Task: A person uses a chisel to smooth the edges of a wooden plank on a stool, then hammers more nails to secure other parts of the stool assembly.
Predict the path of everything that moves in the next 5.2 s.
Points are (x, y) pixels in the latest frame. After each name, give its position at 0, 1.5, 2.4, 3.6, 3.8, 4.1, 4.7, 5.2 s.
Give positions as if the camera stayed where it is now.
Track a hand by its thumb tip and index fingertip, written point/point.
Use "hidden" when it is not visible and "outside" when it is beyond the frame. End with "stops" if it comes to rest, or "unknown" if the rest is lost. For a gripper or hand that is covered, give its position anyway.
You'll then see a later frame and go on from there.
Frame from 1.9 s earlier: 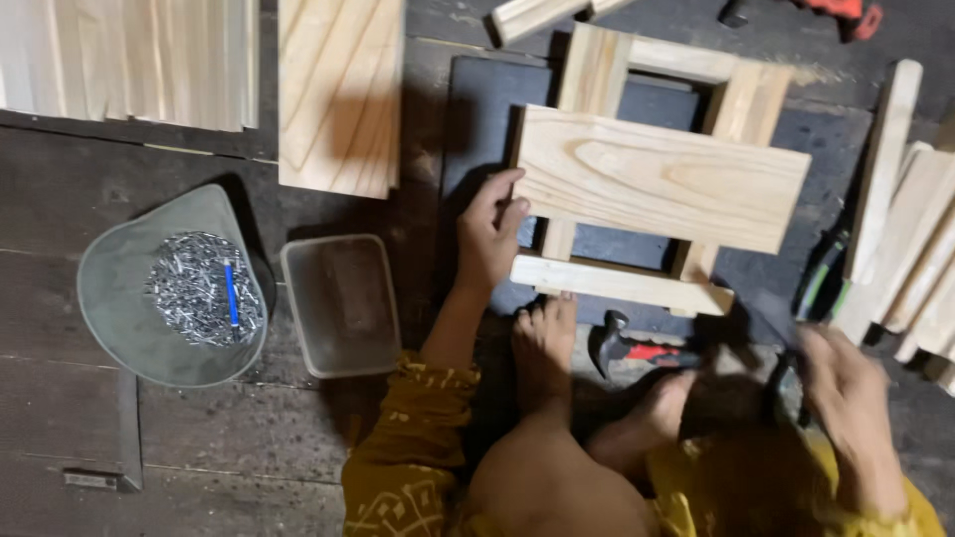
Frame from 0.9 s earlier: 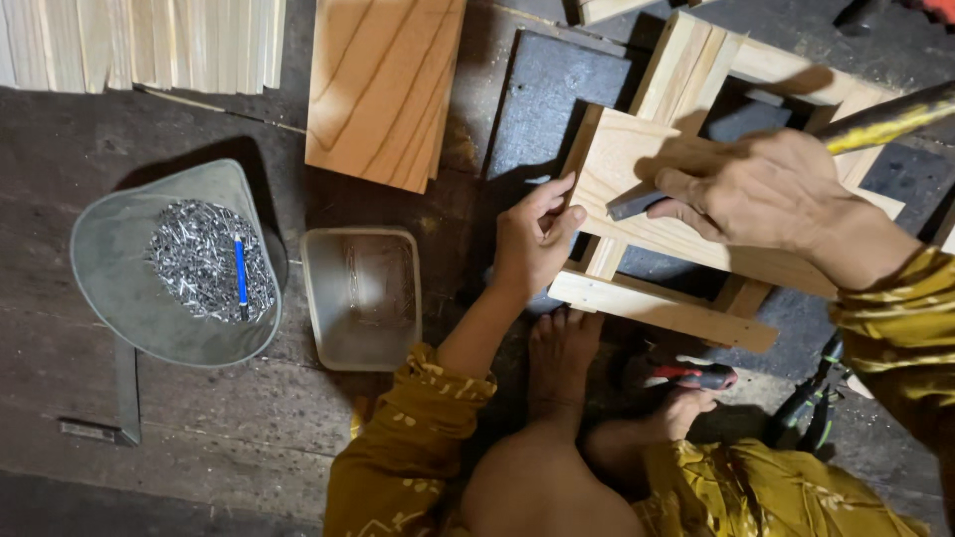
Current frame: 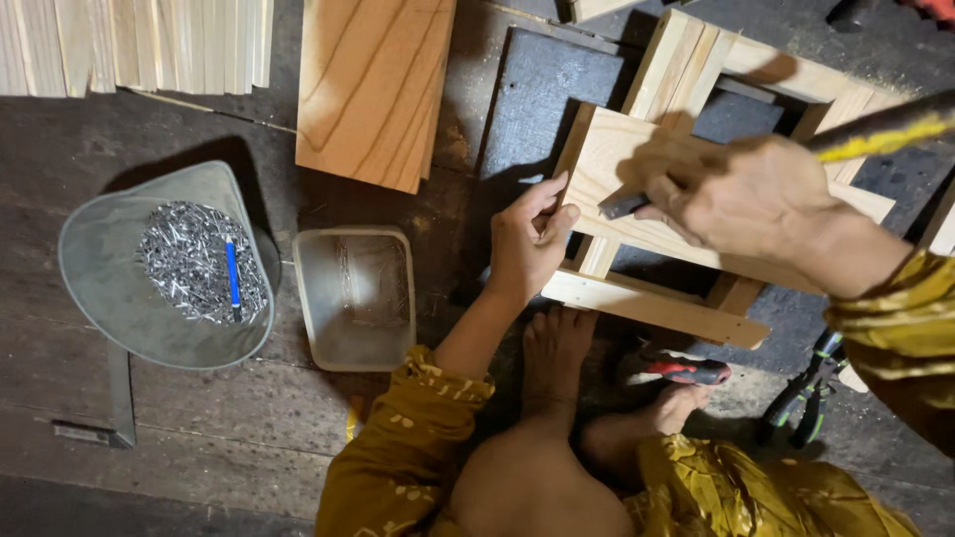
chisel with yellow and black handle: (813, 149) (819, 127) (798, 455) stops
claw hammer with red and black handle: (667, 368) (667, 368) (658, 372) (728, 149) (679, 186) (689, 181) (696, 170) (678, 192)
wooden stool assembly with wide plank: (709, 191) (718, 198) (718, 205) (711, 205) (718, 209) stops
right hand: (671, 187)/(701, 191) (710, 187)/(740, 218) (664, 379)/(671, 369) (726, 157)/(713, 183) (701, 201)/(695, 212) (695, 202)/(696, 220) (737, 213)/(690, 184) (678, 202)/(680, 228)

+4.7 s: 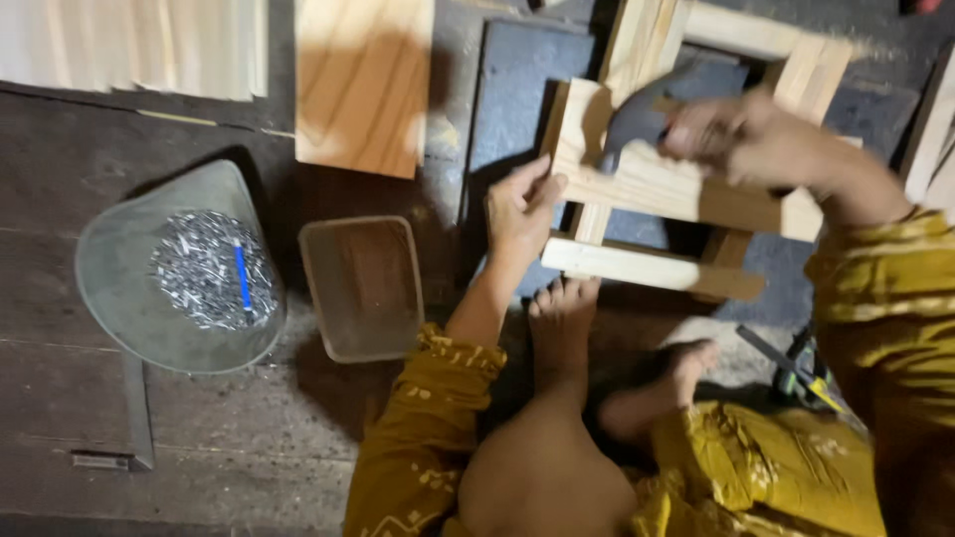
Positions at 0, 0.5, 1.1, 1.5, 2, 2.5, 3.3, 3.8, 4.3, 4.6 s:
claw hammer with red and black handle: (668, 125) (653, 144) (659, 141) (666, 137) (663, 146) (712, 113) (735, 163) (838, 294) (824, 285) (826, 286)
left hand: (560, 178)/(549, 158) (560, 178)/(548, 158) (561, 179)/(549, 156) (560, 178)/(548, 159) (561, 173)/(549, 154) (561, 176)/(548, 157) (557, 184)/(543, 148) (566, 190)/(568, 177) (562, 180)/(565, 173) (568, 187)/(572, 170)
right hand: (713, 165)/(667, 144) (656, 158)/(661, 184) (716, 176)/(664, 168) (670, 154)/(710, 186) (664, 164)/(649, 173) (702, 123)/(695, 144) (735, 174)/(723, 175) (820, 288)/(816, 293) (803, 278)/(807, 278) (807, 281)/(809, 280)

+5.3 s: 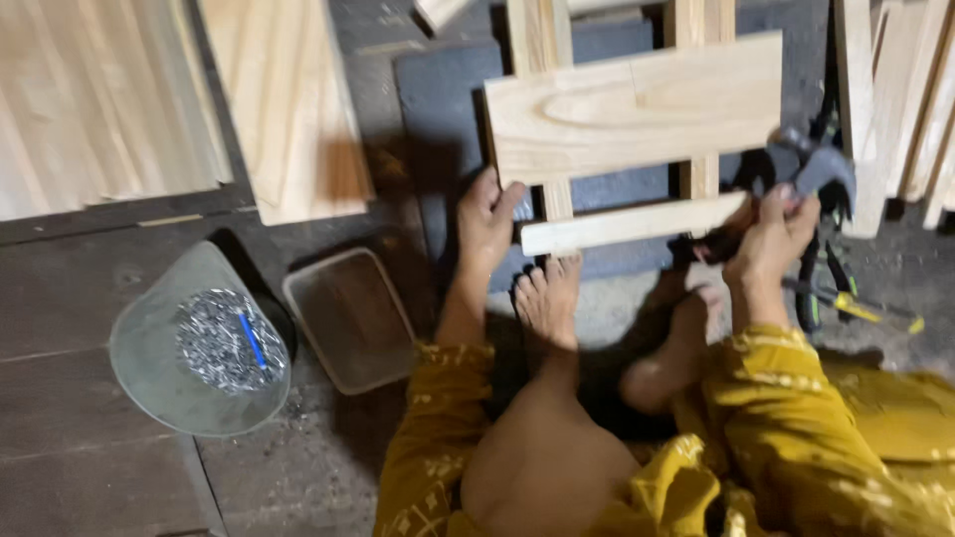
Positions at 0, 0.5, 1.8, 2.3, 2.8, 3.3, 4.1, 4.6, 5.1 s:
claw hammer with red and black handle: (803, 191) (794, 193) (790, 193) (784, 202) (660, 207) (623, 197) (579, 178) (577, 169) (589, 164)
left hand: (517, 186)/(516, 173) (509, 179)/(505, 164) (525, 184)/(483, 131) (513, 169)/(516, 155) (513, 167)/(506, 150) stops
right hand: (782, 188)/(786, 208) (758, 186)/(781, 204) (761, 188)/(780, 200) (750, 196)/(765, 201) (660, 227)/(650, 212) (625, 210)/(608, 219) (577, 199)/(576, 179) (574, 192)/(573, 174) (593, 179)/(582, 170)

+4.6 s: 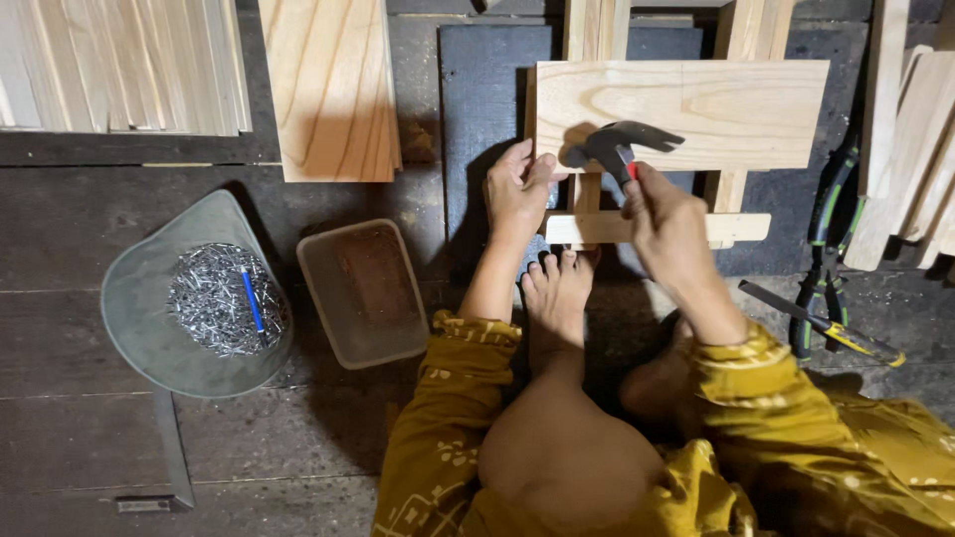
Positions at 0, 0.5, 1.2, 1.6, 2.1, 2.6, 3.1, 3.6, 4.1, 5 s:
claw hammer with red and black handle: (627, 167) (642, 164) (669, 145) (678, 142) (635, 166) (766, 180) (791, 183) (740, 192) (671, 185) (668, 172)
left hand: (551, 155)/(541, 140) (552, 157)/(546, 141) (549, 157)/(539, 142) (554, 154)/(544, 139) (554, 158)/(544, 144) (559, 174)/(525, 122) (561, 180)/(556, 141) (550, 149)/(543, 145) (547, 149)/(536, 137) (547, 145)/(536, 135)
right hand: (621, 190)/(620, 172) (645, 179)/(632, 169) (677, 159)/(655, 157) (686, 154)/(665, 152) (640, 184)/(627, 177) (755, 200)/(766, 173) (771, 210)/(773, 189) (724, 216)/(725, 186) (646, 217)/(652, 195) (648, 208)/(641, 203)

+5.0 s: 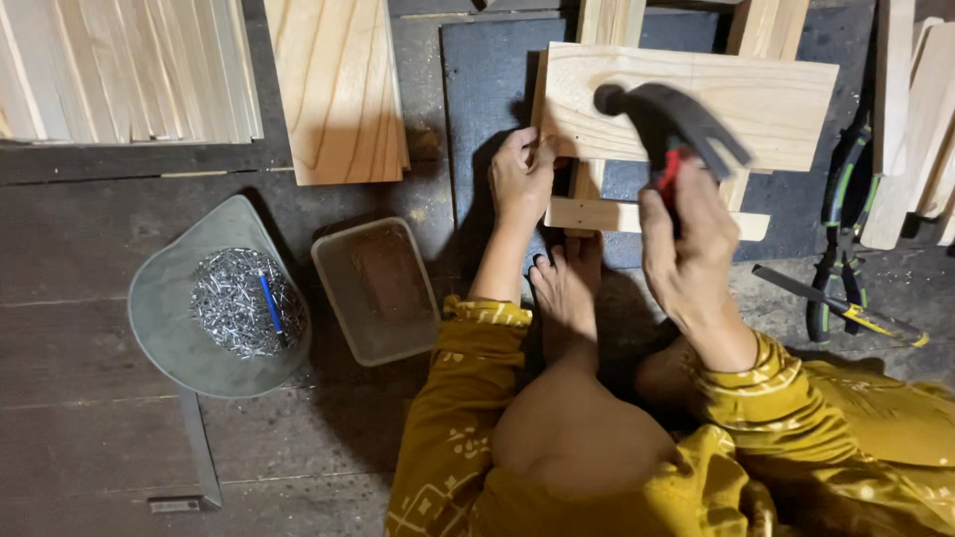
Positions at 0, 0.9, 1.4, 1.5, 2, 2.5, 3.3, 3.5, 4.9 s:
claw hammer with red and black handle: (671, 157) (647, 166) (643, 165) (696, 143) (677, 159) (671, 157) (631, 170) (684, 153) (787, 215)
left hand: (550, 137)/(539, 129) (555, 138)/(542, 128) (557, 140)/(544, 132) (554, 138)/(541, 128) (557, 137)/(544, 129) (556, 138)/(544, 131) (556, 140)/(544, 131) (557, 140)/(545, 131) (579, 175)/(556, 169)
right hand: (652, 193)/(645, 189) (636, 205)/(634, 183) (632, 203)/(634, 171) (686, 179)/(675, 172) (664, 199)/(653, 172) (658, 194)/(657, 166) (627, 206)/(634, 188) (658, 185)/(668, 153) (773, 232)/(777, 209)

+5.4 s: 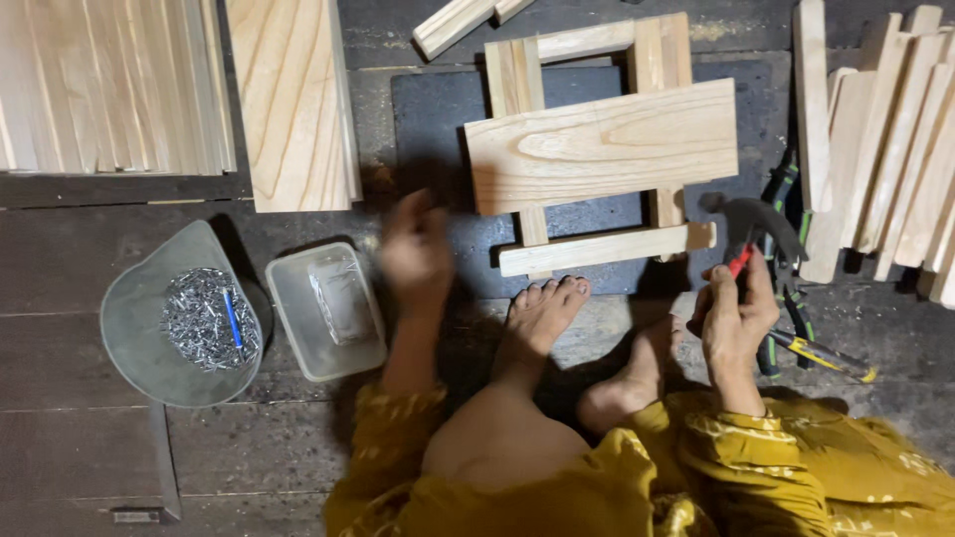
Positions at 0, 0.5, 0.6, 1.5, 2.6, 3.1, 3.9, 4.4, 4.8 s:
claw hammer with red and black handle: (740, 257) (786, 263) (777, 263) (779, 238) (737, 226) (738, 220) (712, 191) (664, 183) (575, 136)
left hand: (433, 211)/(426, 194) (349, 328)/(356, 298) (355, 318)/(359, 302) (439, 172)/(442, 167) (467, 158)/(474, 159) (478, 147)/(467, 114) (493, 121)/(499, 121) (499, 122)/(501, 123) (502, 121)/(500, 130)
right hand: (723, 267)/(722, 260) (766, 275)/(774, 259) (759, 274)/(758, 270) (757, 251)/(758, 249) (720, 239)/(734, 223) (721, 235)/(732, 218) (694, 207)/(705, 188) (656, 209)/(666, 177) (572, 166)/(570, 129)

